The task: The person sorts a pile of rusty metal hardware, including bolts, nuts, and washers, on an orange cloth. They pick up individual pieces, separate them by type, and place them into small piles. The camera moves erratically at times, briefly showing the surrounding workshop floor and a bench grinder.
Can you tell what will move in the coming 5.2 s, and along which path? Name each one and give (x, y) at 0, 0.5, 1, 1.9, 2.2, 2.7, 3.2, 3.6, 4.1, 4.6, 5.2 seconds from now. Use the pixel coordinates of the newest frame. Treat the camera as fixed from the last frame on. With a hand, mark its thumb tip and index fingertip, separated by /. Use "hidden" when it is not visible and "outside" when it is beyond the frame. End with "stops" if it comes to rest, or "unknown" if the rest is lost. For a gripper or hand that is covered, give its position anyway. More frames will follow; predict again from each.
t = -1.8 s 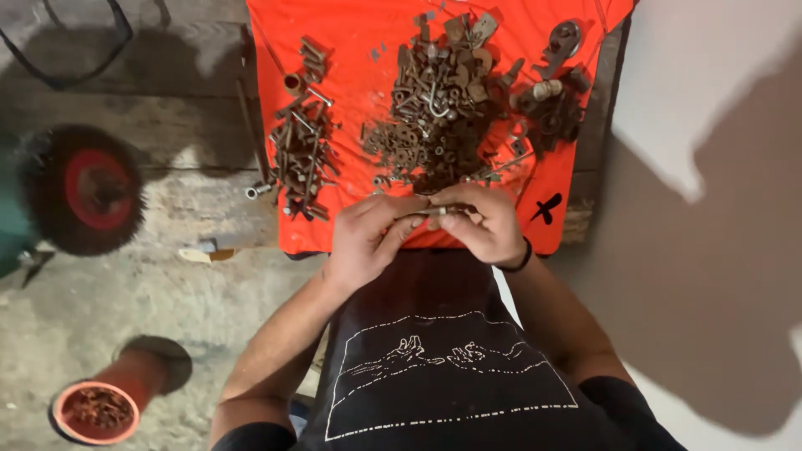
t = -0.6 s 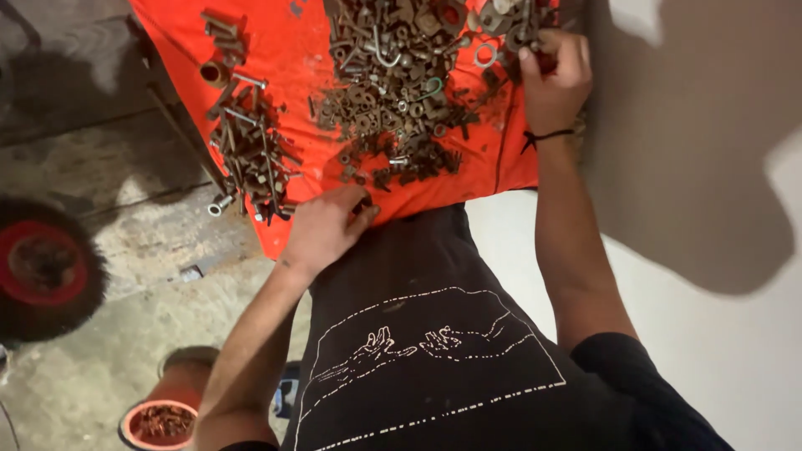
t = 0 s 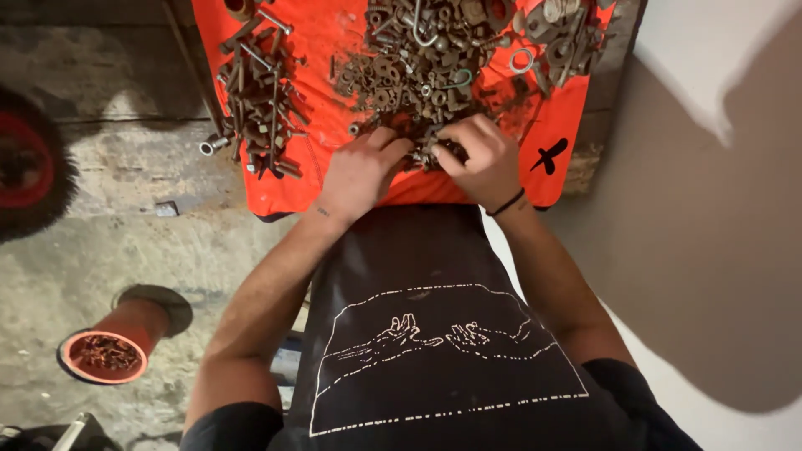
small silver bolt: hidden hidden (405, 159) (388, 167) (383, 171) hidden hidden hidden hidden hidden hidden
left hand: (398, 163)/(408, 146) (401, 168)/(409, 150) (389, 156)/(387, 146) (374, 174)/(383, 160) (377, 176)/(385, 165) (230, 93)/(226, 80) (252, 69)/(242, 50) (241, 87)/(231, 61) (363, 168)/(371, 165) (251, 103)/(236, 84) (383, 207)/(381, 195)
right hand: (435, 147)/(445, 135) (433, 139)/(436, 122) (419, 161)/(417, 150) (409, 164)/(402, 155) (393, 169)/(384, 158) (411, 161)/(405, 153) (388, 163)/(395, 153) (409, 155)/(409, 143) (372, 171)/(368, 148) (367, 149)/(359, 129) (394, 199)/(398, 197)

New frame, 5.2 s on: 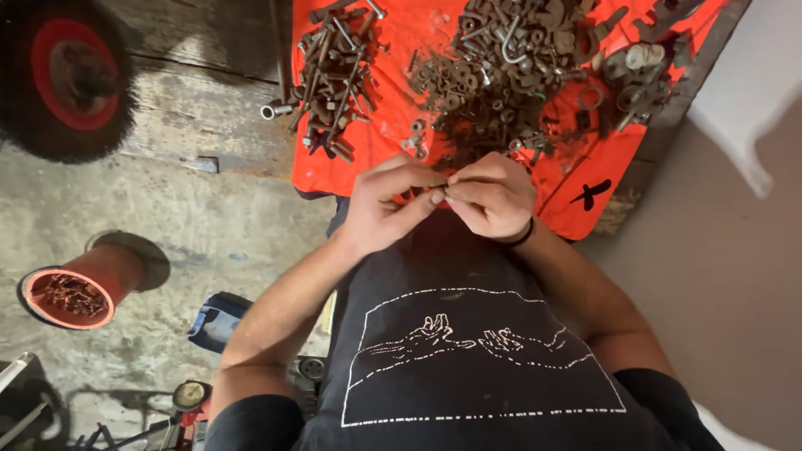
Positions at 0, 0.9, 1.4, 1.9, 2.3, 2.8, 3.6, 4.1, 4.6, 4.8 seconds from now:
thin dark screw: (439, 188) (434, 165) hidden hidden hidden hidden hidden hidden hidden hidden
short rusty bolt with nut: hidden hidden hidden hidden hidden hidden (431, 132) (448, 164) (457, 166) hidden
left hand: (437, 193)/(437, 181) (410, 179)/(427, 158) (313, 75)/(309, 63) (358, 125)/(356, 111) (400, 159)/(404, 129) (339, 57)/(334, 36) (418, 149)/(414, 128) (435, 168)/(444, 160) (445, 173)/(454, 160) (435, 164)/(439, 142)
right hand: (444, 188)/(455, 187) (442, 173)/(456, 126) (430, 163)/(432, 147) (408, 126)/(405, 111) (417, 151)/(422, 149) (461, 163)/(462, 153) (437, 139)/(438, 124) (455, 173)/(461, 152) (478, 165)/(475, 158) (584, 101)/(584, 96)

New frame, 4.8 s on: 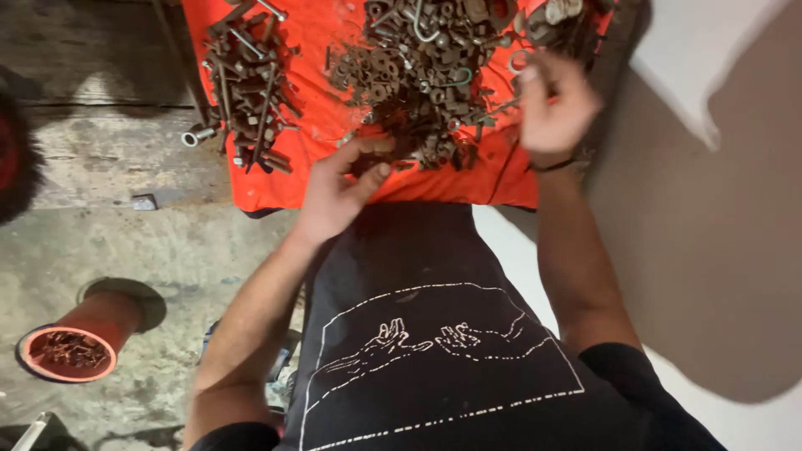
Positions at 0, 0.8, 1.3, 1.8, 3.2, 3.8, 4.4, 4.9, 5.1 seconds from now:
left hand: (386, 168)/(387, 145) (377, 173)/(376, 152) (343, 147)/(356, 154) (269, 91)/(270, 68) (342, 86)/(348, 72) (265, 18)/outside (369, 69)/(366, 62) (291, 40)/(289, 30) (343, 78)/(353, 62)
right hand: (529, 73)/(528, 67) (486, 98)/(487, 92) (437, 118)/(430, 109) (393, 80)/(401, 69) (466, 131)/(464, 118) (455, 139)/(454, 126) (457, 140)/(456, 125) (452, 140)/(448, 125) (446, 140)/(441, 125)

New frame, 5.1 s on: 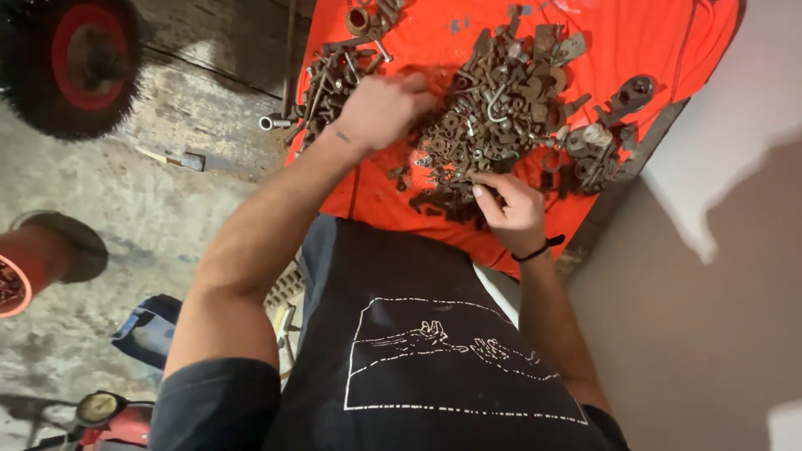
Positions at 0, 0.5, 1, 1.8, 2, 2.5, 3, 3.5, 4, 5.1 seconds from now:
rusty flat washer: hidden hidden hidden hidden (412, 46) (395, 46) stops
small rusty fastener: hidden hidden hidden hidden hidden hidden hidden (456, 202) (590, 174) hidden
left hand: (410, 111)/(423, 103) (414, 101)/(419, 95) (368, 101)/(369, 75) (364, 165)/(365, 147) (370, 171)/(373, 151) (395, 128)/(394, 107) (428, 147)/(435, 132) (442, 207)/(455, 191) (446, 209)/(451, 193) (480, 87)/(483, 57)
right hand: (477, 188)/(477, 175) (473, 175)/(473, 164) (440, 120)/(439, 112) (435, 109)/(425, 91) (416, 58)/(415, 32) (474, 169)/(475, 158) (457, 207)/(462, 188) (466, 207)/(467, 201) (591, 174)/(598, 173) (554, 157)/(561, 149)

